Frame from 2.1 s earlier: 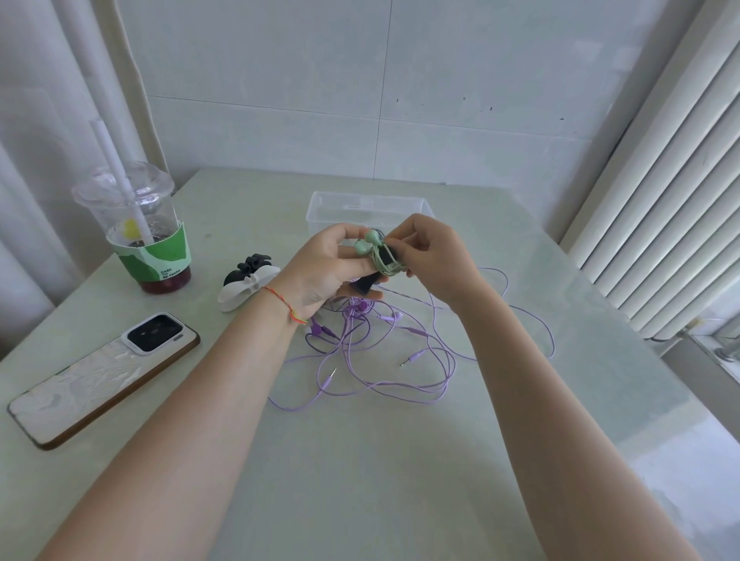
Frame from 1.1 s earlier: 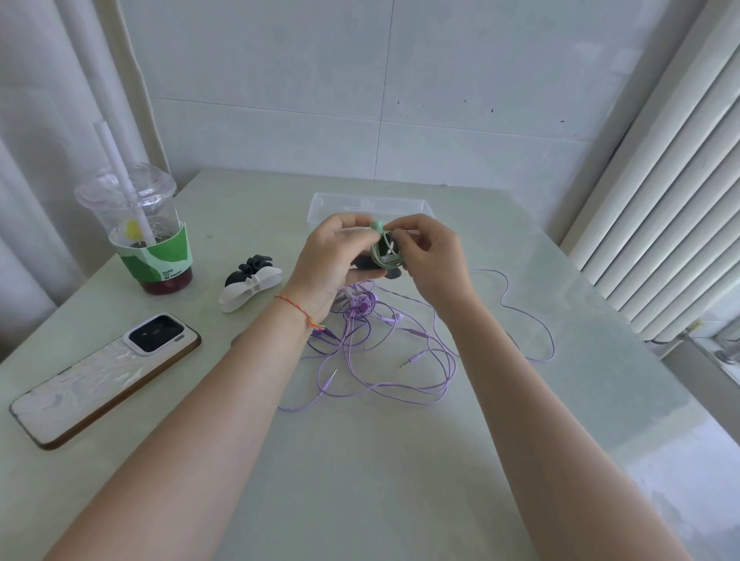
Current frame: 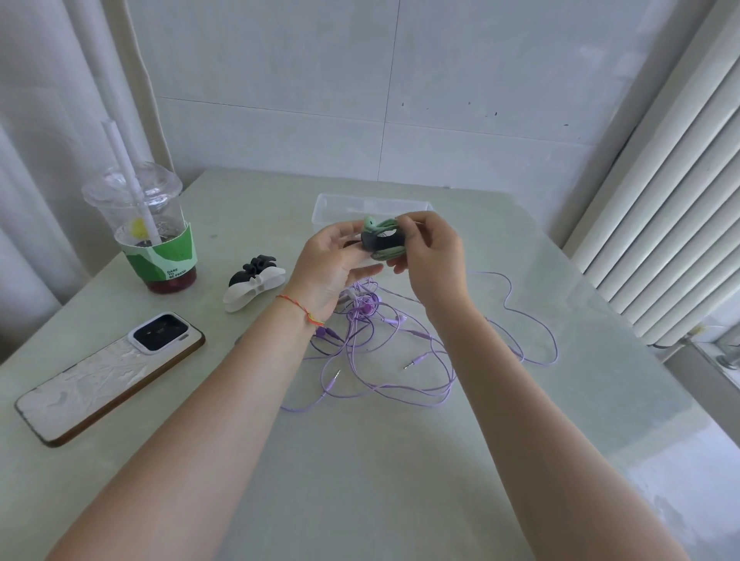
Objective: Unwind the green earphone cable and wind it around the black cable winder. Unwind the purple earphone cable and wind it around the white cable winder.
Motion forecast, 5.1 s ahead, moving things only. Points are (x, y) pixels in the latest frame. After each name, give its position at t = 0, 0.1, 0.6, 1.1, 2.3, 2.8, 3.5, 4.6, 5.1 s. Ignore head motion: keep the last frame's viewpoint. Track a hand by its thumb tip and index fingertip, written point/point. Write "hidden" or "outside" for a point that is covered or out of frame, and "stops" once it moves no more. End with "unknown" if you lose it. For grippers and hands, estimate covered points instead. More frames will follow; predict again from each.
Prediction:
green earphones on black cable winder: (383, 239) (384, 241) (385, 248) (381, 262) (377, 259) (388, 246) (369, 227) (389, 249) (389, 249)
left hand: (376, 247)/(375, 230) (378, 248)/(383, 233) (373, 233)/(380, 232) (378, 243)/(381, 233) (351, 255)/(354, 249) (360, 252)/(362, 247) (341, 225)/(346, 215) (339, 229)/(337, 221) (359, 274)/(372, 276)
right hand: (407, 224)/(397, 230) (413, 228)/(402, 226) (413, 239)/(396, 230) (385, 258)/(384, 256) (392, 248)/(392, 249) (403, 233)/(404, 238) (393, 241)/(389, 235) (418, 213)/(397, 205) (384, 308)/(391, 312)

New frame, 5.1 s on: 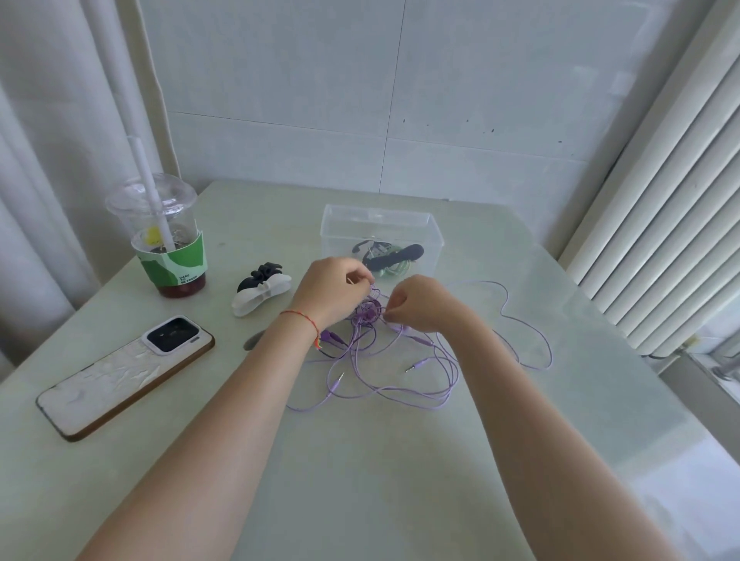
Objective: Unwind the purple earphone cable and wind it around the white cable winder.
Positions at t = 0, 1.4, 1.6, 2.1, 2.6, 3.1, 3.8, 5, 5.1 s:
tangled purple earphones: (368, 330) (367, 319) (359, 314) (362, 315) (361, 326) (346, 312) (358, 316) (357, 324) (356, 324)
left hand: (362, 282)/(374, 283) (356, 242)/(367, 248) (326, 225)/(336, 231) (351, 247)/(362, 255) (382, 298)/(381, 301) (328, 237)/(334, 241) (385, 269)/(382, 274) (387, 269)/(391, 286) (388, 271)/(389, 291)
right hand: (386, 314)/(392, 319) (380, 300)/(389, 307) (390, 310)/(393, 317) (432, 239)/(418, 258) (458, 215)/(431, 222) (467, 250)/(453, 267) (402, 265)/(400, 272) (401, 280)/(368, 260) (388, 283)/(365, 272)

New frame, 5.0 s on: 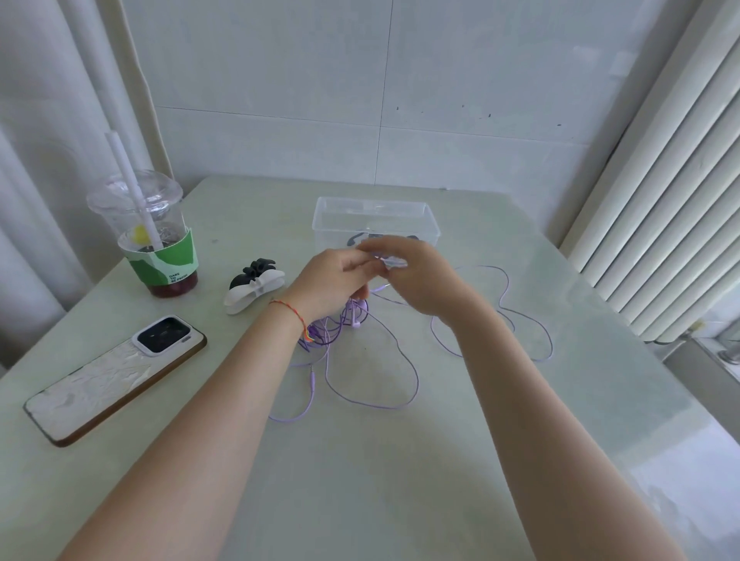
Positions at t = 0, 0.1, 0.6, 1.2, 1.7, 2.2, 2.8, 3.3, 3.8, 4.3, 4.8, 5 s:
tangled purple earphones: (350, 318) (350, 318) (355, 313) (357, 307) (342, 302) (364, 313) (359, 307) (377, 308) stops
left hand: (380, 261)/(385, 278) (382, 263)/(383, 283) (368, 308)/(361, 278) (370, 261)/(381, 228) (344, 263)/(347, 272) (374, 275)/(376, 282) (327, 231)/(342, 243) (379, 287)/(373, 276) (368, 263)/(375, 256) (371, 262)/(374, 262) (373, 259)/(370, 257) (366, 258)/(368, 255)
right hand: (396, 271)/(361, 252) (382, 276)/(359, 265) (422, 220)/(417, 232) (403, 248)/(398, 260) (470, 209)/(455, 212) (391, 266)/(370, 254) (387, 285)/(394, 293) (406, 240)/(397, 251) (385, 248)/(392, 259) (388, 250)/(393, 259) (379, 256)/(388, 265) (372, 264)/(381, 271)

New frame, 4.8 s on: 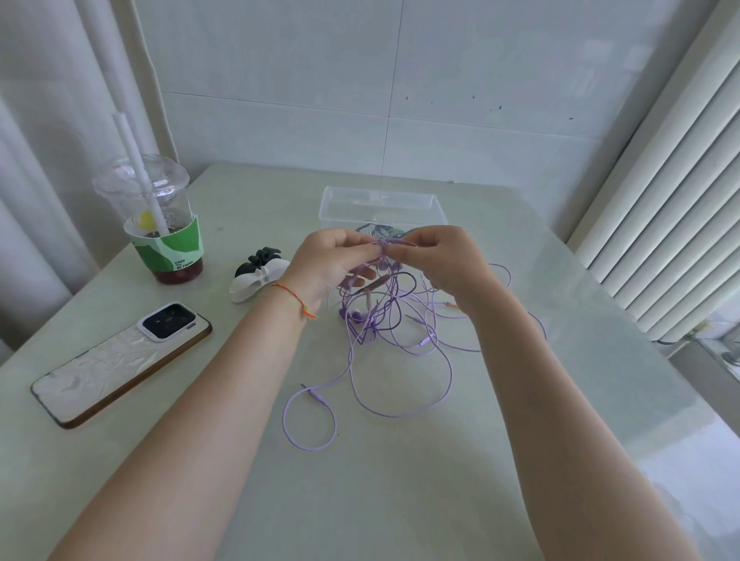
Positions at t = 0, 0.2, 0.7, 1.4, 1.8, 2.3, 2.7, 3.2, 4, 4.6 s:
left hand: (381, 250)/(378, 248) (373, 249)/(375, 246) (353, 242)/(364, 244) (364, 248)/(366, 244) (366, 244)/(367, 246) (367, 240)/(374, 243) (382, 252)/(386, 242) (368, 253)/(374, 241) (371, 266)/(369, 262) (368, 260)/(368, 248)
right hand: (386, 247)/(395, 256) (379, 255)/(389, 262) (381, 268)/(387, 267) (385, 264)/(389, 270) (387, 253)/(391, 260) (381, 253)/(384, 255) (388, 254)/(390, 253) (389, 257)/(387, 247) (376, 256)/(384, 259) (376, 268)/(376, 260)

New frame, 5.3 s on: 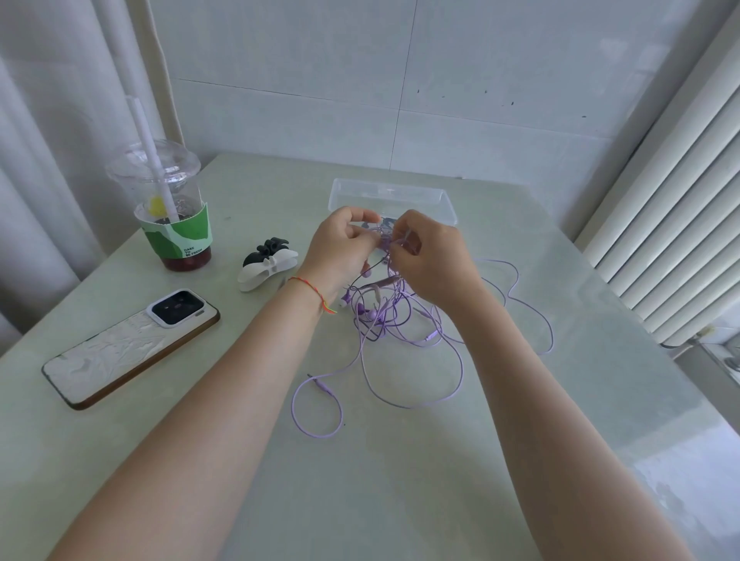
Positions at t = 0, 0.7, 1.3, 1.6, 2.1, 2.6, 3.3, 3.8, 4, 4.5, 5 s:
left hand: (372, 236)/(379, 223) (384, 262)/(388, 252) (394, 241)/(389, 235) (391, 250)/(396, 234) (380, 260)/(389, 232) (365, 231)/(367, 217) (394, 255)/(386, 255) (366, 234)/(365, 231) (367, 225)/(376, 216) (397, 241)/(386, 243) (387, 259)/(386, 261)
right hand: (399, 247)/(397, 245) (387, 244)/(392, 245) (397, 234)/(400, 239) (395, 234)/(401, 243) (395, 238)/(398, 245) (398, 235)/(404, 245) (403, 228)/(404, 244) (403, 233)/(403, 245) (402, 227)/(405, 254) (398, 230)/(402, 247) (397, 229)/(404, 243)

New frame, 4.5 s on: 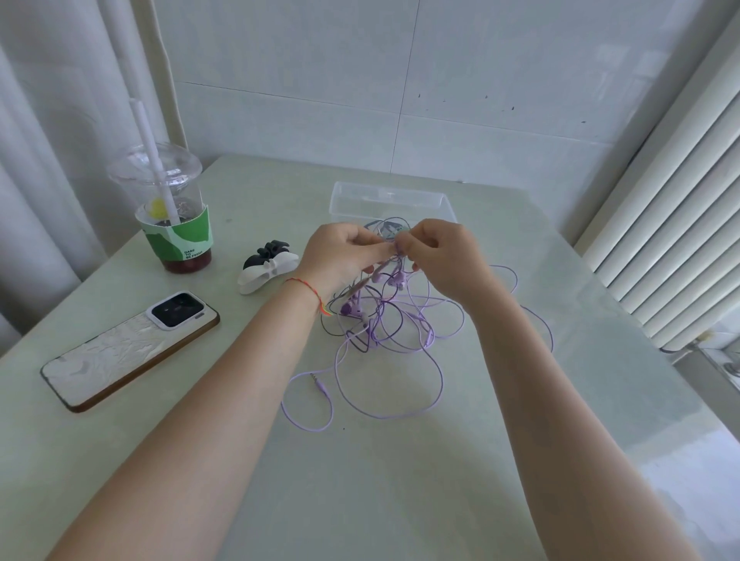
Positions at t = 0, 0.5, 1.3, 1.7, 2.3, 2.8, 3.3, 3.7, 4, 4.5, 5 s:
left hand: (398, 245)/(386, 247) (387, 263)/(386, 265) (389, 258)/(387, 259) (391, 261)/(390, 261) (390, 240)/(392, 223) (388, 231)/(405, 236) (406, 253)/(402, 248) (394, 243)/(387, 237) (396, 257)/(390, 254) (358, 243)/(349, 249) (371, 240)/(382, 225)
right hand: (398, 234)/(403, 252) (398, 234)/(405, 247) (402, 238)/(404, 248) (409, 237)/(409, 251) (407, 230)/(402, 242) (410, 227)/(399, 245) (410, 234)/(402, 250) (406, 223)/(403, 242) (422, 214)/(422, 235) (418, 234)/(409, 244) (420, 270)/(410, 257)

